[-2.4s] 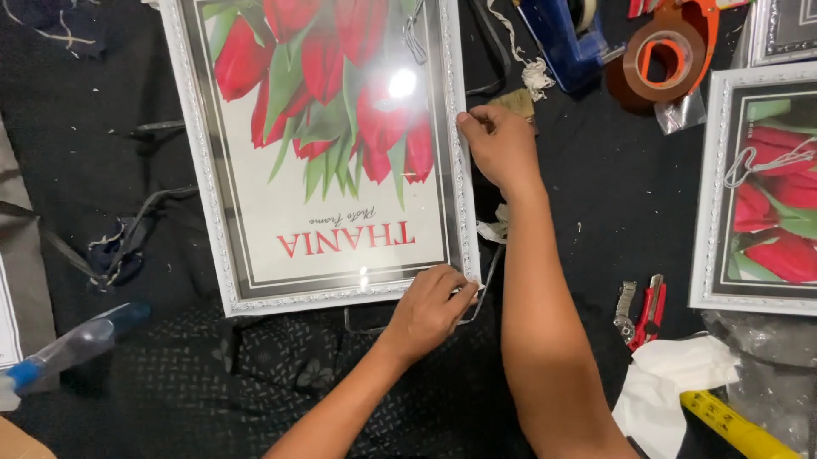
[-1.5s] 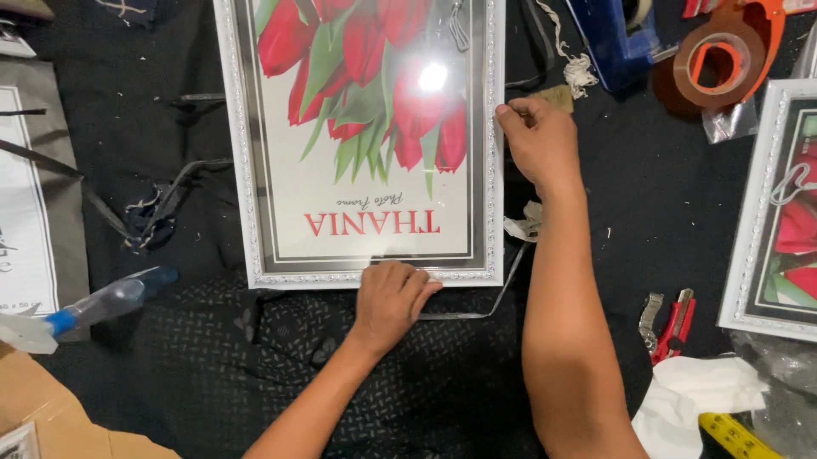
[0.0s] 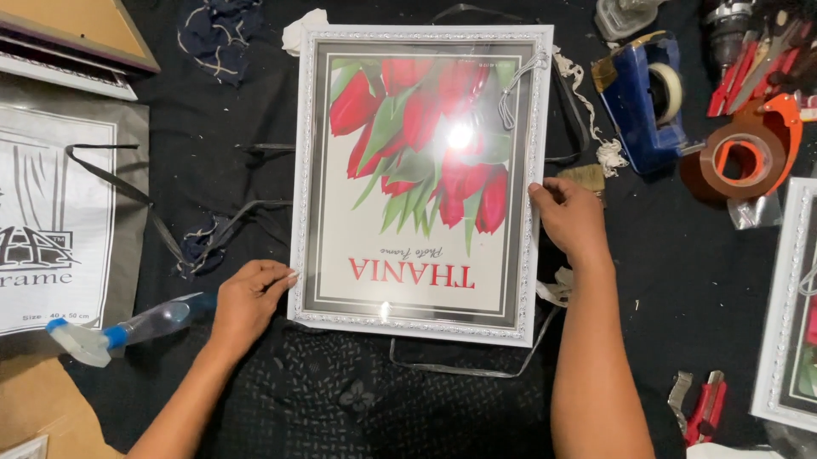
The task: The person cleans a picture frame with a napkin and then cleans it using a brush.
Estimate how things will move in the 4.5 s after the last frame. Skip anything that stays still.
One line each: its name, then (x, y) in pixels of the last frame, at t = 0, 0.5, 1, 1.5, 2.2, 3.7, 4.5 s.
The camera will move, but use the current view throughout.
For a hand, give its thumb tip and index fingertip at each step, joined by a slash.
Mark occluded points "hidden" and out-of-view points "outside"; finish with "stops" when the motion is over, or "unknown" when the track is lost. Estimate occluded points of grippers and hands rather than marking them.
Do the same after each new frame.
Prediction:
small white napkin wad: (292, 273) (293, 260) (295, 262) (313, 159) (337, 24) (503, 176) (499, 186)
left hand: (293, 276)/(294, 270) (292, 276)/(290, 266) (293, 271)/(292, 263) (296, 104)/(297, 100) (332, 25)/(332, 19) (430, 194)/(428, 143) (298, 207)/(258, 177)
right hand: (534, 183)/(545, 184) (535, 183)/(544, 185) (532, 186)/(541, 183) (533, 185)/(543, 185) (533, 180)/(538, 181) (502, 194)/(516, 171) (501, 193)/(501, 184)

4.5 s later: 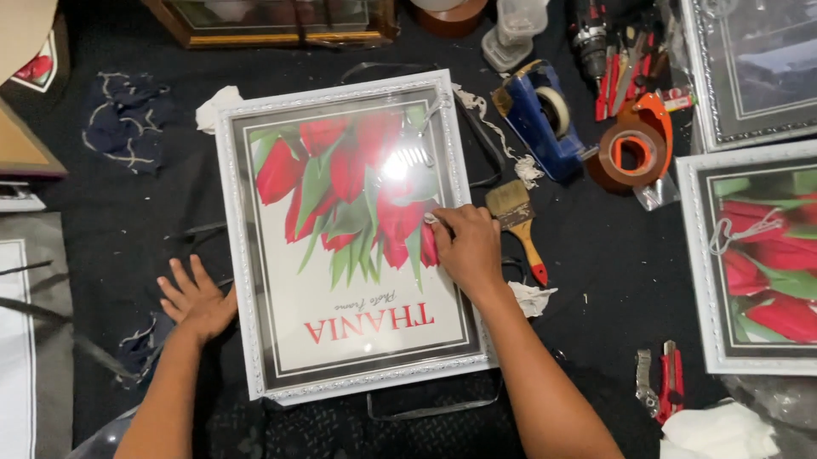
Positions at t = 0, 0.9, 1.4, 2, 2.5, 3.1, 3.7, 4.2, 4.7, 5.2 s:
small white napkin wad: (431, 218) (472, 276) (496, 312) (478, 237) (446, 103) (452, 89) (451, 77) hidden hidden hidden
left hand: (243, 279)/(194, 258) (230, 276)/(189, 252) (239, 283)/(190, 257) (200, 283)/(183, 253) (239, 281)/(190, 261) (234, 280)/(181, 261) (236, 279)/(179, 262) (238, 279)/(180, 262) (237, 279)/(180, 261) (243, 273)/(184, 257)
right hand: (435, 224)/(434, 216) (481, 295)/(472, 295) (452, 347)/(488, 303) (440, 275)/(471, 229) (421, 138)/(448, 100) (457, 89)/(459, 89) (454, 76)/(451, 69) (296, 100)/(294, 99) (237, 123)/(241, 128) (241, 249)/(253, 248)

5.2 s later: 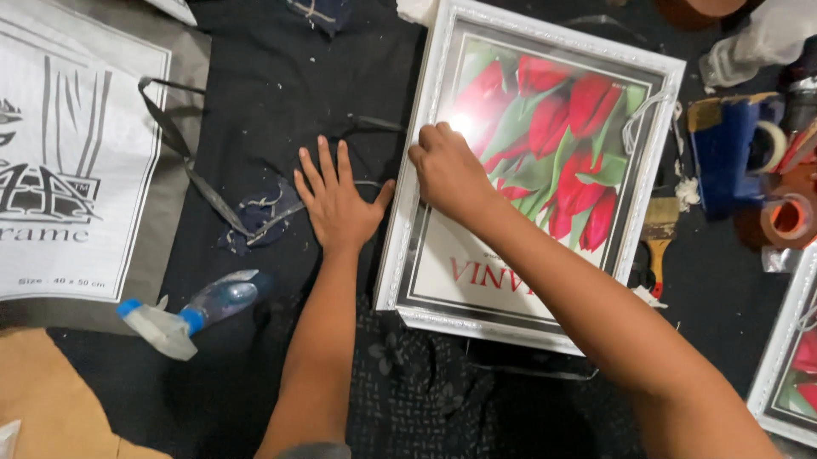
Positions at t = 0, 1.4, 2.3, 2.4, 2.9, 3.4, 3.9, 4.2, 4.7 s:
small white napkin wad: hidden (547, 347) (622, 300) (630, 285) (682, 110) (664, 91) (658, 65) hidden hidden
right hand: (414, 159)/(418, 161) (571, 366)/(553, 351) (585, 356)/(616, 297) (585, 341)/(620, 282) (631, 140)/(665, 106) (655, 103)/(668, 86) (663, 70)/(664, 59) (630, 61)/(625, 48) (477, 26)/(459, 1)

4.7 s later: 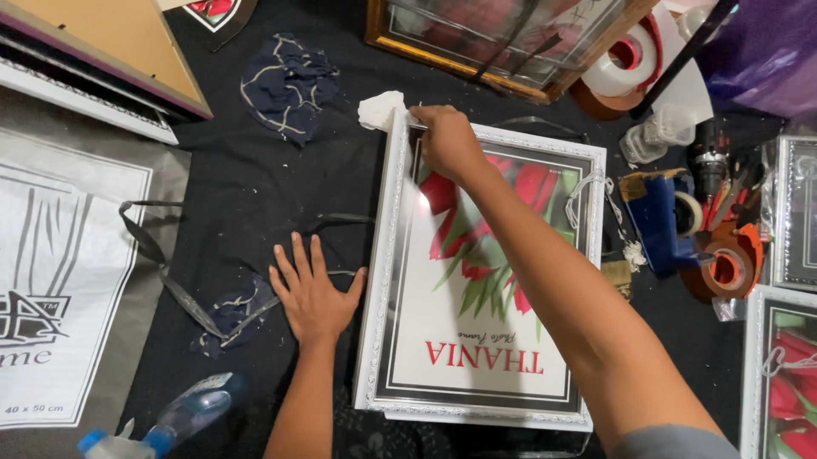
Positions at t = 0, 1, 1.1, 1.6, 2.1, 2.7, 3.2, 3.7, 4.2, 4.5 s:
small white napkin wad: hidden (374, 241) (367, 296) (352, 403) (358, 409) (512, 425) (580, 403) (581, 302) (604, 158) (595, 150)
right hand: (429, 130)/(411, 112) (397, 279)/(375, 254) (392, 335)/(368, 308) (386, 444)/(356, 416) (399, 445)/(368, 420) outside/(518, 431) outside/(577, 410) (557, 352)/(579, 305) (571, 184)/(593, 159) (586, 168)/(586, 153)

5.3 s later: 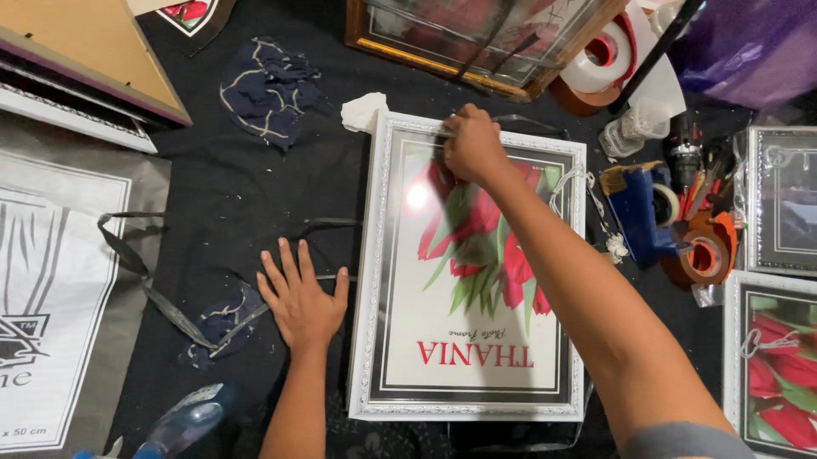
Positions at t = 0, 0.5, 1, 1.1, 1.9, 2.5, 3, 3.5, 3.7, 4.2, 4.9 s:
small white napkin wad: (448, 125) (387, 108) (387, 115) (387, 120) (375, 157) (354, 404) (551, 380) (461, 379) (561, 383) (438, 343) (439, 296)
right hand: (453, 145)/(447, 130) (396, 137)/(384, 123) (398, 151)/(383, 133) (397, 151)/(383, 132) (387, 190)/(376, 173) (381, 444)/(357, 417) (506, 432)/(544, 388) (424, 443)/(450, 385) (512, 421)/(557, 384) (403, 406)/(424, 348) (401, 350)/(429, 304)

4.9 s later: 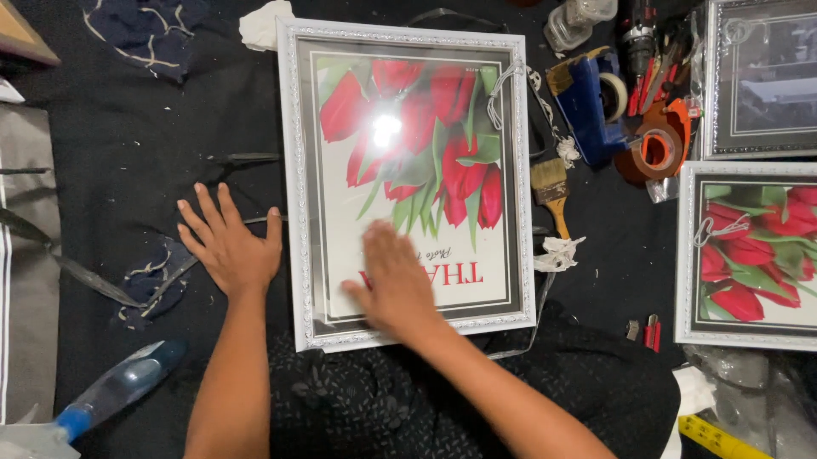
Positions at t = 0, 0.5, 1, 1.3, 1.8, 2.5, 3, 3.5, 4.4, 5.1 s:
small white napkin wad: (378, 226) (327, 217) (495, 168) (319, 168) (370, 118) (396, 28) (359, 25) (518, 40) (532, 311) (439, 331)
right hand: (342, 285)/(369, 235) (287, 275)/(319, 226) (441, 188)/(479, 169) (290, 223)/(311, 178) (323, 171)/(358, 125) (347, 62)/(387, 33) (319, 52)/(347, 34) (493, 52)/(507, 52) (502, 350)/(520, 310) (450, 387)/(429, 349)

